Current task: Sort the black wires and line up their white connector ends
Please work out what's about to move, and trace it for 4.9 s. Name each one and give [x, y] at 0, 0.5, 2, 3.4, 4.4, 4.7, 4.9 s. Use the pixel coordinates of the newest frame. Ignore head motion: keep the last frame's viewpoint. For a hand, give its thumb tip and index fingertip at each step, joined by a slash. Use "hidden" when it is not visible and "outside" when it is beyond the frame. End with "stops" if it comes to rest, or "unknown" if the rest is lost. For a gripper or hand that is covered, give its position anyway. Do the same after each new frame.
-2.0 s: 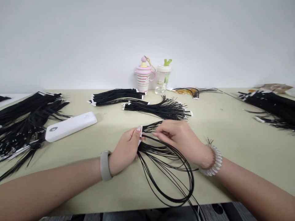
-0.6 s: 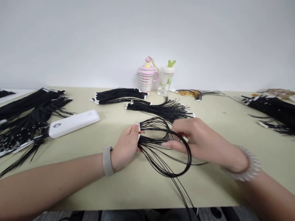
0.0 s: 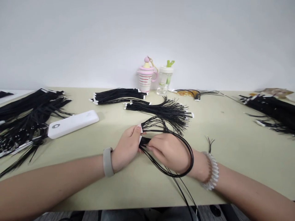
black wire harness with white connectors: [164, 157] [163, 150] [165, 159] [165, 162] [162, 149] [159, 148] [158, 147]
left hand: [144, 124]/[144, 136] [145, 125]/[146, 137] [146, 127]/[145, 140] [147, 130]/[147, 143] [143, 125]/[143, 137] stops
right hand: [149, 147]/[152, 152] [174, 147]/[178, 154] [159, 130]/[163, 138] [153, 137]/[157, 143] [165, 148]/[187, 151] [161, 147]/[167, 150] [163, 150]/[169, 155]

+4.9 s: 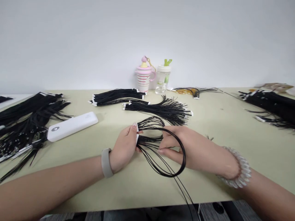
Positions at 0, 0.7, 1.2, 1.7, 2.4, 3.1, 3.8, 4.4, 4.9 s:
black wire harness with white connectors: [157, 146] [158, 148] [164, 148] [165, 158] [165, 161] [166, 161] [159, 148] [158, 147] [161, 145]
left hand: [142, 123]/[142, 136] [143, 124]/[143, 135] [142, 125]/[144, 137] [144, 126]/[143, 139] [146, 128]/[145, 141] [148, 128]/[146, 142] [144, 124]/[143, 135] [144, 126]/[144, 135] [142, 125]/[144, 136]
right hand: [162, 149]/[169, 154] [160, 145]/[167, 152] [228, 85]/[222, 72] [157, 134]/[160, 139] [153, 142]/[158, 143] [154, 139]/[158, 138] [153, 147]/[161, 155] [153, 147]/[163, 156] [171, 145]/[177, 151]

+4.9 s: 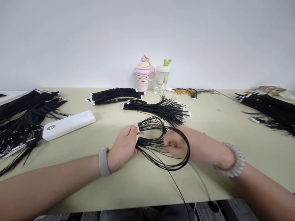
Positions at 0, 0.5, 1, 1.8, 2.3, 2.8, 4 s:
black wire harness with white connectors: [159, 145] [161, 144] [159, 137] [163, 157] [163, 157] [163, 160] [158, 136]
left hand: [140, 124]/[142, 136] [139, 124]/[141, 135] [134, 121]/[138, 131] [144, 127]/[143, 141] [144, 127]/[143, 141] [146, 129]/[145, 142] [135, 121]/[137, 130]
right hand: [169, 145]/[175, 151] [212, 89]/[216, 75] [210, 87]/[210, 90] [154, 132]/[157, 139] [155, 131]/[156, 137] [152, 133]/[154, 137] [184, 157]/[185, 151]

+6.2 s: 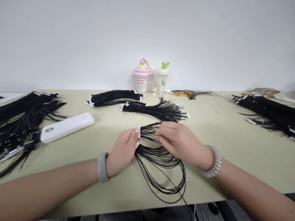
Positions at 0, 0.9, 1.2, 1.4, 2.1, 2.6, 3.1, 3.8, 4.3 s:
black wire harness with white connectors: [161, 160] [160, 164] [160, 164] [160, 163] [161, 162] [161, 165] [159, 148] [155, 143] [160, 142]
left hand: [142, 129]/[141, 142] [143, 132]/[140, 147] [143, 131]/[141, 145] [143, 131]/[141, 145] [144, 132]/[142, 146] [145, 134]/[142, 148] [138, 125]/[139, 138] [136, 124]/[139, 135] [137, 125]/[139, 135]
right hand: [157, 136]/[158, 140] [152, 140]/[153, 142] [153, 140]/[154, 143] [156, 140]/[156, 144] [158, 138]/[157, 144] [153, 141]/[153, 144] [159, 141]/[170, 135] [164, 161]/[170, 169] [185, 111]/[183, 110]

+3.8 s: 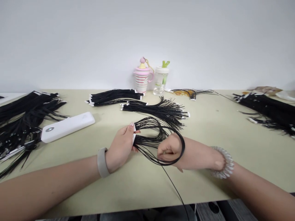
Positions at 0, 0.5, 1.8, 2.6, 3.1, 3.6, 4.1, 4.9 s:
black wire harness with white connectors: [156, 142] [161, 141] [161, 153] [161, 157] [162, 160] [160, 161] [161, 160] [160, 163]
left hand: [137, 123]/[140, 134] [138, 124]/[140, 134] [142, 128]/[141, 143] [142, 129]/[141, 143] [143, 130]/[141, 144] [143, 130]/[140, 144] [145, 130]/[142, 143] [146, 131]/[141, 145]
right hand: [165, 160]/[171, 168] [187, 109]/[185, 109] [157, 133]/[157, 138] [158, 142]/[158, 141] [157, 145]/[159, 144] [156, 146]/[159, 146] [156, 141]/[158, 142] [153, 146]/[157, 146]

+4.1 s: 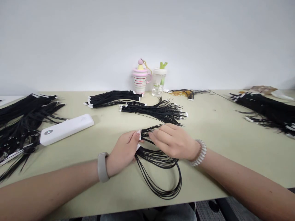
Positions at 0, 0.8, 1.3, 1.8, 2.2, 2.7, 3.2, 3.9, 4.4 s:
black wire harness with white connectors: [159, 160] [159, 163] [159, 164] [159, 166] [159, 166] [160, 166] [161, 166] [162, 164] [173, 135]
left hand: [143, 131]/[140, 144] [144, 132]/[140, 146] [144, 131]/[142, 146] [145, 132]/[142, 146] [144, 131]/[140, 145] [144, 132]/[141, 146] [143, 134]/[140, 148] [144, 133]/[142, 148] [140, 148]/[132, 158]
right hand: [155, 142]/[156, 142] [151, 147]/[156, 147] [152, 144]/[156, 146] [150, 147]/[155, 149] [151, 146]/[155, 147] [151, 141]/[151, 145] [153, 142]/[150, 148] [152, 141]/[148, 139] [201, 92]/[195, 91]

